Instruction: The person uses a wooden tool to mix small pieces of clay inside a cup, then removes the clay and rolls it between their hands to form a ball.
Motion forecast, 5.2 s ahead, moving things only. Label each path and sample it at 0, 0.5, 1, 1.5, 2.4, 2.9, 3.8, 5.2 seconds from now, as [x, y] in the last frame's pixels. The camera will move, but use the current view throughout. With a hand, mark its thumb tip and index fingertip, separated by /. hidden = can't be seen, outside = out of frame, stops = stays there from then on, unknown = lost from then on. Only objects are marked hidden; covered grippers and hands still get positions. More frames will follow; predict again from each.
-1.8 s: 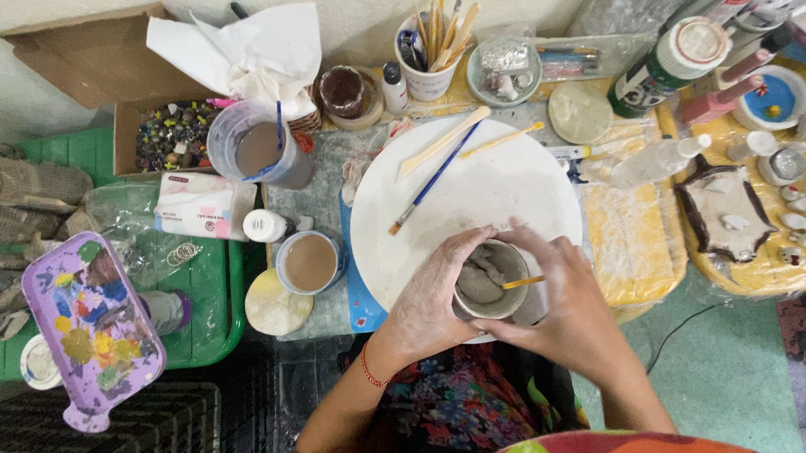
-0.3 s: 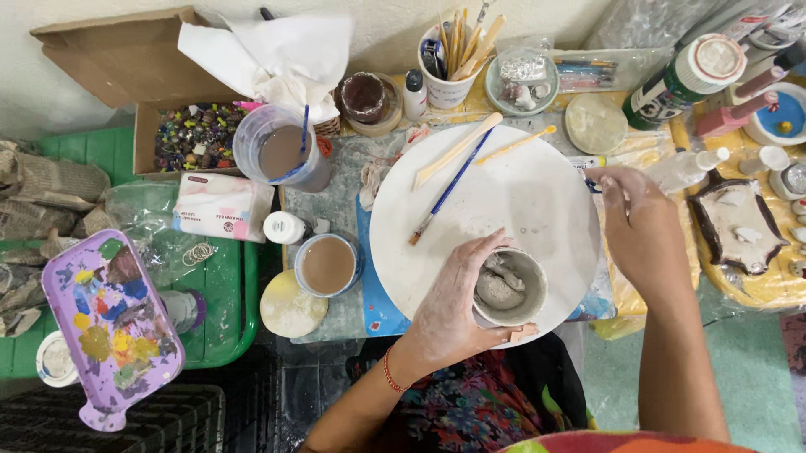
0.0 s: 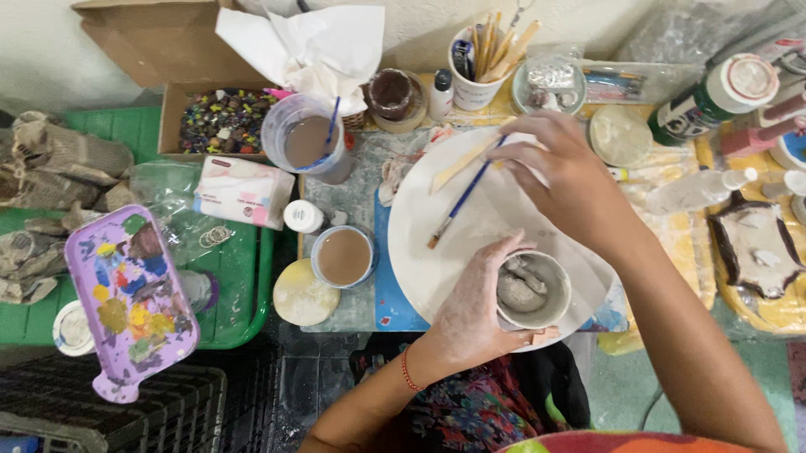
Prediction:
wooden sculpting tool: [465, 160] [473, 170] [550, 297] [553, 297] [572, 295] [570, 284] [581, 281] [577, 271]
left hand: [557, 335]/[517, 233] [558, 329]/[499, 267] [548, 331]/[522, 241] [546, 330]/[526, 241] [558, 327]/[510, 265] [559, 325]/[508, 272] [561, 326]/[519, 266] [561, 323]/[514, 264]
right hand: [511, 173]/[498, 155] [490, 176]/[482, 160] [616, 318]/[567, 290] [609, 352]/[568, 306] [620, 342]/[574, 299] [611, 328]/[566, 290] [601, 319]/[591, 285] [661, 307]/[593, 264]

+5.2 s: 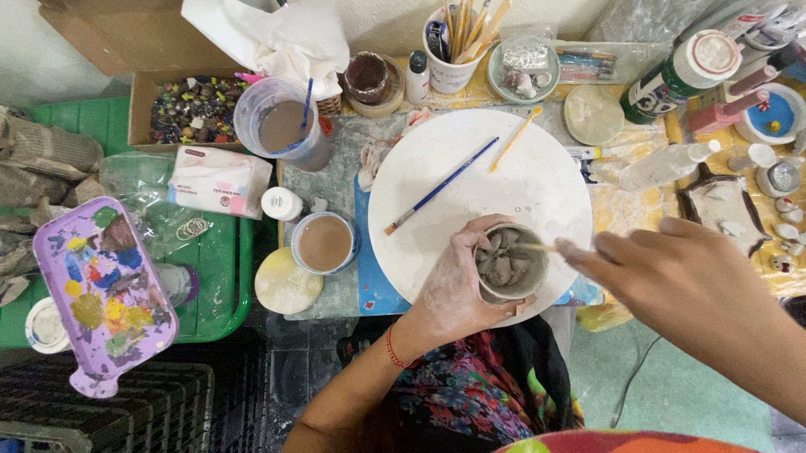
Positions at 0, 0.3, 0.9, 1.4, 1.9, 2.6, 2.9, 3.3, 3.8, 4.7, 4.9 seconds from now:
small ceramic cup: [510, 262] [511, 263] [508, 262] [509, 260] [509, 262] [508, 264] [511, 264] [510, 265] [523, 282] [516, 279] [512, 277]
wooden sculpting tool: [552, 249] [541, 268] [541, 282] [542, 270] [536, 260] [523, 267] [517, 276] [539, 274] [565, 272] [562, 274] [558, 277]
gray clay: [502, 259] [502, 259] [500, 258] [502, 258] [503, 260] [503, 262] [506, 261] [505, 263] [519, 282] [511, 282] [506, 280]
left hand: [537, 300]/[490, 242] [537, 300]/[488, 244] [530, 300]/[487, 241] [534, 300]/[486, 244] [536, 302]/[490, 244] [532, 304]/[486, 243] [533, 305]/[490, 246] [532, 305]/[489, 245] [548, 322]/[500, 272] [533, 296]/[514, 282] [527, 301]/[507, 284]
right hand: [631, 280]/[567, 242] [607, 306]/[547, 267] [605, 319]/[546, 277] [571, 287]/[559, 267] [579, 298]/[536, 258] [573, 302]/[528, 257] [564, 314]/[519, 264] [594, 307]/[544, 263] [610, 325]/[561, 271] [605, 334]/[565, 278] [616, 342]/[565, 283]

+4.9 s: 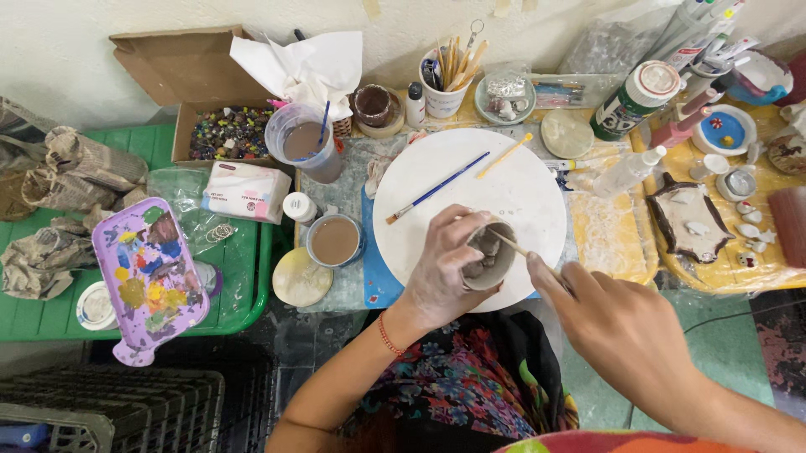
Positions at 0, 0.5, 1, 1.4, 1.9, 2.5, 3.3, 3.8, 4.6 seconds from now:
small ceramic cup: [487, 254] [488, 261] [496, 264] [492, 260] [502, 275] [516, 290] [511, 257] [495, 248] [505, 268]
wooden sculpting tool: [525, 253] [522, 272] [524, 268] [541, 263] [535, 267] [546, 294] [516, 296] [520, 285] [532, 295]
gray clay: [482, 257] [483, 263] [490, 267] [487, 259] [495, 273] [509, 292] [508, 250] [491, 249] [506, 261]
left hand: [504, 281]/[479, 252] [506, 283]/[482, 252] [510, 287]/[484, 260] [518, 302]/[471, 235] [517, 309]/[487, 270] [518, 323]/[489, 304] [535, 279]/[495, 266] [524, 280]/[468, 242] [536, 309]/[485, 234]
right hand: [576, 307]/[531, 257] [554, 311]/[524, 281] [576, 300]/[528, 263] [597, 300]/[548, 269] [584, 314]/[538, 277] [556, 309]/[552, 295] [527, 296]/[530, 301] [551, 301]/[557, 296] [573, 329]/[555, 296]

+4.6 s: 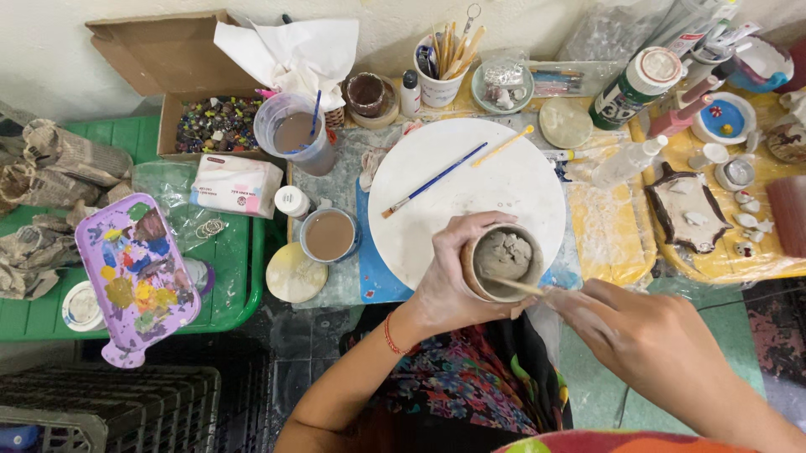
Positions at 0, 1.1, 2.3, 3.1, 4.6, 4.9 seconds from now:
small ceramic cup: [502, 263] [508, 267] [515, 278] [503, 279] [509, 271] [500, 268]
wooden sculpting tool: [530, 289] [543, 276] [544, 294] [554, 289] [529, 288] [519, 287]
gray clay: [504, 255] [505, 267] [509, 280] [495, 279] [500, 267] [492, 269]
left hand: [534, 303]/[482, 228] [534, 302]/[494, 227] [535, 312]/[496, 262] [526, 319]/[477, 250] [543, 307]/[476, 243] [533, 291]/[472, 254]
right hand: [572, 323]/[554, 290] [598, 330]/[561, 282] [610, 349]/[567, 306] [629, 337]/[588, 298] [589, 345]/[547, 305] [551, 330]/[516, 289]

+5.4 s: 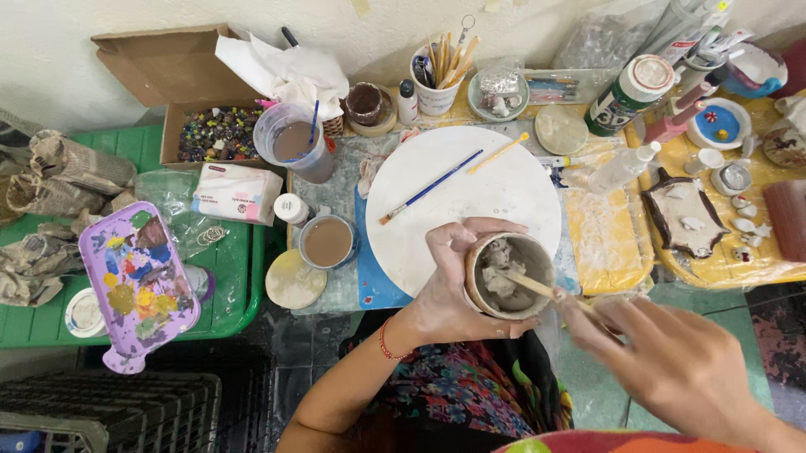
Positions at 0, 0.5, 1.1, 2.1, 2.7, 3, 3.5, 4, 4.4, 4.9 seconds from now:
small ceramic cup: [510, 277] [507, 292] [521, 292] [520, 310] [516, 279] [513, 276] [502, 245] [502, 252] [514, 276] [515, 271]
wooden sculpting tool: [545, 291] [536, 282] [542, 290] [535, 307] [541, 283] [542, 285] [522, 288] [545, 269] [541, 288] [539, 273]
gray clay: [502, 271] [504, 295] [516, 302] [514, 316] [513, 286] [509, 284] [516, 252] [508, 251] [517, 273] [519, 272]
left hand: [535, 325]/[477, 240] [529, 340]/[483, 261] [538, 342]/[498, 264] [518, 353]/[500, 282] [525, 312]/[509, 288] [530, 304]/[499, 272] [515, 268]/[503, 266] [522, 281]/[497, 239] [532, 295]/[526, 260] [535, 290]/[525, 267]
right hand: [605, 329]/[563, 300] [601, 328]/[550, 296] [614, 338]/[568, 294] [607, 336]/[550, 306] [566, 321]/[548, 283] [562, 310]/[549, 286] [542, 294]/[533, 291] [591, 316]/[568, 284] [594, 334]/[552, 291] [576, 313]/[546, 275]

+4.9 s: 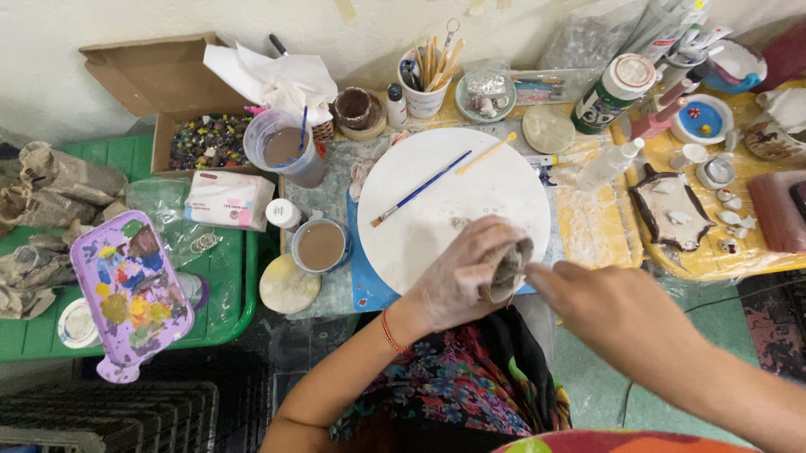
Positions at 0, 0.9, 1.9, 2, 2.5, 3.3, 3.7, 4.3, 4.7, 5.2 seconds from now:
small ceramic cup: [505, 269] [503, 278] [446, 252] [445, 250] [475, 242] [475, 242] [475, 242] [475, 242] [477, 254] [492, 239]
wooden sculpting tool: [528, 271] [522, 283] [505, 257] [497, 257] [447, 266] [461, 251] [509, 197] [500, 193] stops
gray clay: [508, 269] [507, 272] [472, 237] [467, 233] [420, 251] [435, 227] [406, 231] [410, 222] hidden hidden
left hand: [525, 287]/[513, 264] [517, 293]/[491, 291] [488, 279]/[414, 225] [463, 286]/[402, 212] [377, 201]/[396, 249] [397, 157]/[410, 212] [369, 153]/[382, 210] [378, 183]/[394, 220] [467, 230]/[464, 208] [493, 239]/[494, 199]
right hand: [565, 308]/[535, 272] [573, 320]/[531, 279] [526, 269]/[522, 260] [518, 274]/[514, 261] [460, 291]/[457, 275] [477, 278]/[470, 259] [531, 223]/[526, 207] [495, 259]/[496, 222] [477, 274]/[486, 231] [513, 250]/[505, 226]

